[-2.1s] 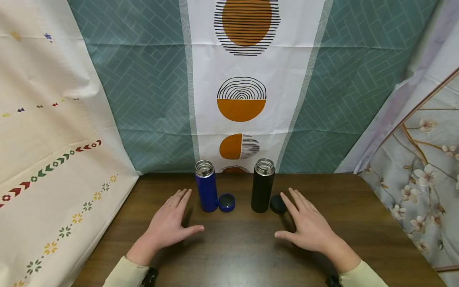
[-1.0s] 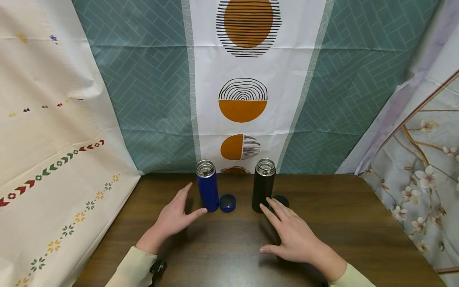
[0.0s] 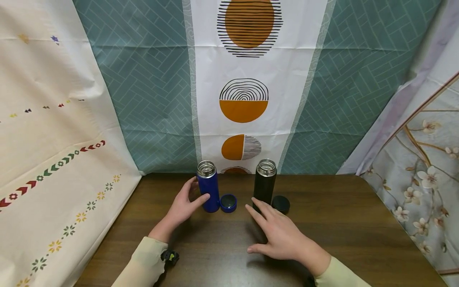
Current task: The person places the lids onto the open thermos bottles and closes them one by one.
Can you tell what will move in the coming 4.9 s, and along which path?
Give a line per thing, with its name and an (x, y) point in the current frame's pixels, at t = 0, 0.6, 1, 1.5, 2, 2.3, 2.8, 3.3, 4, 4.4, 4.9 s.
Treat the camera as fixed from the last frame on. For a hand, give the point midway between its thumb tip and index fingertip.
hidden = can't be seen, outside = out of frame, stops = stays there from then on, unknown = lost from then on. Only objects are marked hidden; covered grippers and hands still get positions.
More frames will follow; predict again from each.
left hand: (199, 185) (203, 184) (204, 182) (206, 180) (208, 182) stops
right hand: (245, 227) (237, 219) (231, 212) (225, 206) (222, 202) (220, 202) (218, 202) (218, 204) (220, 205) stops

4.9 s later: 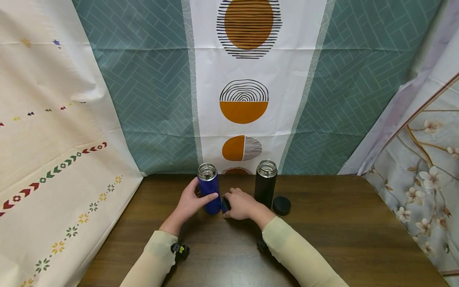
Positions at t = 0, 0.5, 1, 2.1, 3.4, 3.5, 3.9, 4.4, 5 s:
blue thermos bottle: (210, 189) (211, 192) (212, 196) (221, 207) (238, 215) (239, 216) (243, 218) (245, 221) (246, 222)
blue thermos lid: (226, 205) (228, 208) (232, 215) (251, 224) (267, 223) (269, 222) (272, 218) (275, 212) (275, 207)
left hand: (210, 186) (211, 189) (213, 193) (222, 203) (239, 212) (241, 213) (245, 216) (248, 217) (248, 218)
right hand: (221, 208) (222, 210) (226, 216) (244, 224) (260, 222) (261, 221) (265, 216) (268, 212) (266, 208)

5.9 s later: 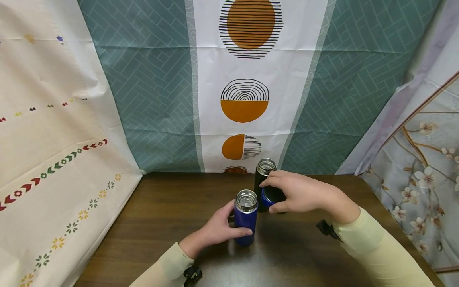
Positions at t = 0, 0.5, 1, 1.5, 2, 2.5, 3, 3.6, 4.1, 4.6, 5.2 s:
blue thermos lid: (273, 196) (271, 192) (269, 191) (264, 193) (257, 194) (253, 196) (249, 197) stops
right hand: (263, 199) (261, 197) (259, 196) (254, 198) (248, 199) (243, 200) (239, 201) stops

